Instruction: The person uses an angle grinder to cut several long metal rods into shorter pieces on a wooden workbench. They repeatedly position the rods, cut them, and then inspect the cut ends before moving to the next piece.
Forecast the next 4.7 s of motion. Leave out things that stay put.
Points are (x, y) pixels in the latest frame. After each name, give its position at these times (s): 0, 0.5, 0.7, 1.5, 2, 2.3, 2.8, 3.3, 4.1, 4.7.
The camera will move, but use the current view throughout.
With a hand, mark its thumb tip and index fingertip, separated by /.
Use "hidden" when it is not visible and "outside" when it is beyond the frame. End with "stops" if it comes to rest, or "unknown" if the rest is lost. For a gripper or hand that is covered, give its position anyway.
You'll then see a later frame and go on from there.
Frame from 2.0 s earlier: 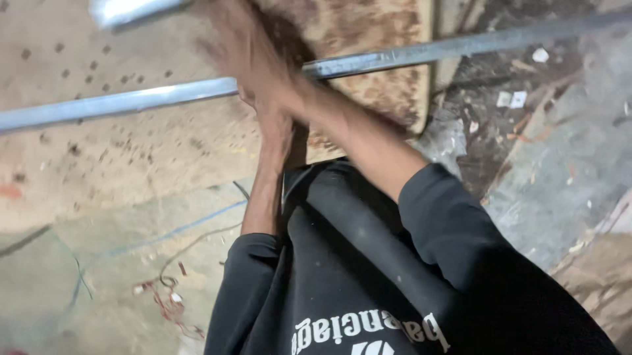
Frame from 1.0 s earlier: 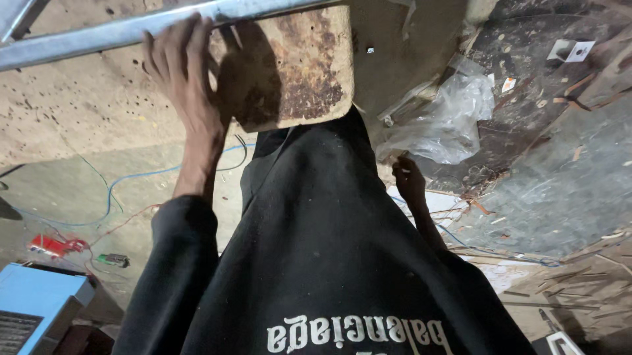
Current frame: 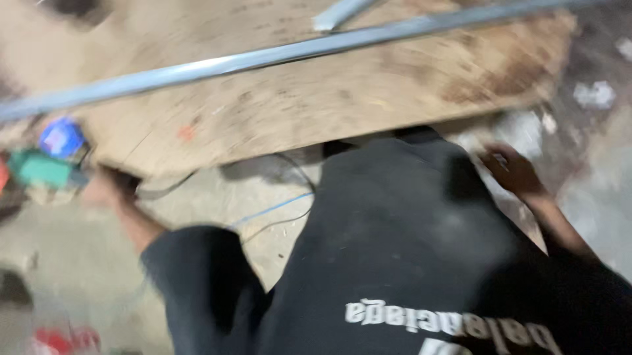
green angle grinder with orange disc: (44, 170) (215, 164) (429, 115) outside outside (630, 98) (593, 127) (571, 142) (555, 150) (523, 173)
left hand: (80, 150)/(80, 156) (243, 198)/(223, 189) (393, 174)/(371, 147) (599, 167)/(575, 134) (591, 160)/(557, 133) (594, 161)/(557, 139) (477, 107)/(465, 111) (481, 103)/(477, 98) (492, 98)/(484, 96) (480, 92)/(472, 91)
right hand: (487, 157)/(484, 147) (407, 155)/(392, 132) (483, 140)/(428, 120) outside/(618, 108) outside/(594, 101) outside/(588, 106) (626, 130)/(574, 129) (605, 138)/(553, 144) (588, 145)/(540, 154) (552, 179)/(505, 172)

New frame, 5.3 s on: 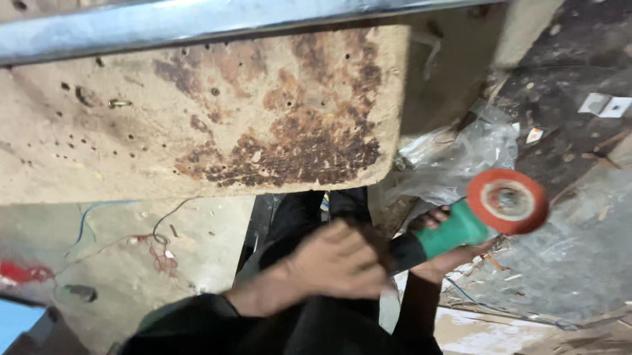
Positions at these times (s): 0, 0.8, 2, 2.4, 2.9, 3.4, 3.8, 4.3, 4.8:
long metal rod: (197, 18) (197, 18) (171, 17) (174, 17) (175, 27) (179, 24) stops
green angle grinder with orange disc: (456, 229) (459, 189) (576, 162) (549, 144) (542, 124) (559, 117) (558, 116) (558, 112) (564, 107)
left hand: (367, 277)/(356, 265) (362, 247)/(362, 232) (356, 12)/outside (360, 17)/outside (372, 22)/outside (392, 14)/outside (396, 14)/outside (403, 12)/outside (415, 16)/outside
right hand: (495, 237)/(449, 212) (507, 201)/(458, 171) outside/(563, 105) outside/(522, 91) outside/(521, 86) outside/(539, 65) outside/(538, 68) outside/(543, 66) outside/(541, 73)

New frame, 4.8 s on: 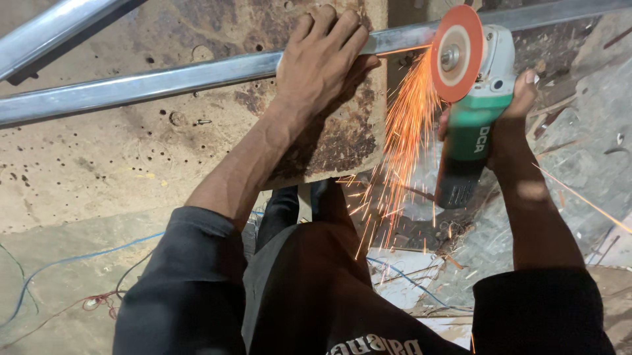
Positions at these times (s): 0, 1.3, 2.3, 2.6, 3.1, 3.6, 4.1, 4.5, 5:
long metal rod: (222, 70) (224, 68) (221, 66) (222, 66) (199, 78) (206, 107) (219, 114) (219, 116) (205, 118)
green angle grinder with orange disc: (474, 115) (476, 107) (474, 108) (469, 112) (454, 162) (459, 135) (477, 113) (478, 110) (464, 113)
left hand: (378, 64)/(358, 26) (383, 59)/(362, 27) (384, 59)/(361, 26) (382, 59)/(360, 26) (347, 55)/(347, 34) (360, 79)/(333, 62) (373, 83)/(344, 64) (372, 84)/(344, 67) (362, 87)/(334, 67)
right hand: (537, 72)/(457, 97) (536, 64)/(459, 95) (532, 64)/(457, 92) (521, 70)/(452, 97) (507, 130)/(438, 147) (516, 91)/(440, 121) (529, 63)/(454, 103) (529, 58)/(455, 100) (508, 61)/(448, 99)

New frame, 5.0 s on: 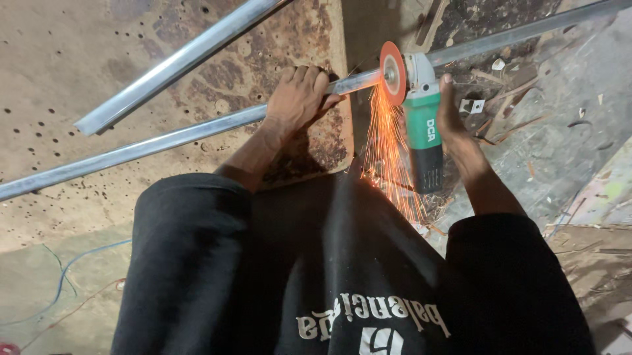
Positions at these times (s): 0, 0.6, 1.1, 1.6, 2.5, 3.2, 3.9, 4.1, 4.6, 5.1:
green angle grinder with orange disc: (423, 114) (424, 107) (425, 104) (420, 121) (434, 130) (434, 128) (432, 125) (431, 127) (425, 132) (422, 134)
left hand: (340, 98)/(317, 82) (340, 97)/(318, 81) (341, 96)/(319, 80) (341, 97)/(319, 79) (332, 91)/(320, 76) (345, 98)/(330, 81) (347, 99)/(331, 81) (346, 98)/(329, 81) (345, 97)/(328, 78) (339, 92)/(325, 77)
right hand: (451, 75)/(411, 101) (452, 71)/(413, 88) (451, 70)/(416, 88) (448, 89)/(410, 109) (471, 92)/(417, 116) (467, 91)/(418, 110) (463, 88)/(416, 110) (462, 91)/(419, 112) (456, 97)/(413, 117) (451, 99)/(407, 118)

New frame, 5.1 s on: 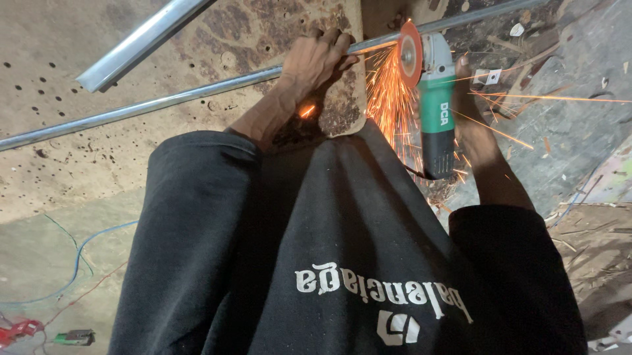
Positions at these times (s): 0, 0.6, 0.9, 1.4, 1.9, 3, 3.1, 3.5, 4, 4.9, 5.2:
long metal rod: (222, 87) (220, 86) (218, 85) (184, 85) (179, 83) (159, 125) (159, 125) (159, 125) (159, 125) (197, 134) (221, 119)
green angle grinder with orange disc: (436, 99) (432, 101) (433, 124) (462, 181) (494, 159) (463, 112) (449, 132) (386, 171) (248, 88) (25, 21) (20, 30)
left hand: (348, 56)/(334, 40) (350, 56)/(334, 39) (347, 55)/(335, 39) (341, 48)/(332, 28) (300, 35)/(305, 13) (353, 146)/(337, 144) (350, 158)/(333, 156) (362, 169)/(346, 139) (279, 93)/(251, 88) (119, 36)/(97, 57) (101, 38)/(66, 64)
right hand: (470, 57)/(420, 83) (457, 62)/(415, 86) (464, 89)/(418, 108) (508, 181)/(460, 155) (521, 167)/(485, 132) (496, 48)/(427, 37) (488, 54)/(417, 45) (427, 84)/(356, 86) (377, 42)/outside (395, 55)/(388, 36) (385, 66)/(387, 59)

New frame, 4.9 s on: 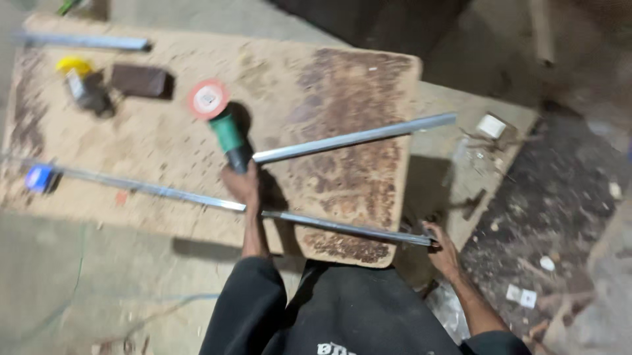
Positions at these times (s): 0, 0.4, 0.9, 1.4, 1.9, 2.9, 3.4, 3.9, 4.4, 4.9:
long metal rod: (272, 214) (291, 213) (353, 232) (320, 225) (316, 223) (326, 234) (324, 234) (343, 245) (331, 233) (345, 239)
left hand: (252, 155)/(232, 161) (242, 153)/(215, 157) (402, 242)/(399, 223) (405, 239)/(395, 223) (381, 232)/(399, 217) (411, 238)/(401, 221) (416, 245)/(406, 228) (403, 254)/(392, 235) (417, 246)/(400, 231) (438, 253)/(422, 234)
right hand: (429, 237)/(426, 221) (419, 242)/(423, 238) (452, 260)/(455, 250) (429, 257)/(436, 257) (421, 254)/(428, 254) (444, 244)/(450, 236) (430, 251)/(447, 259) (459, 252)/(458, 251) (420, 249)/(423, 244) (429, 234)/(440, 235)

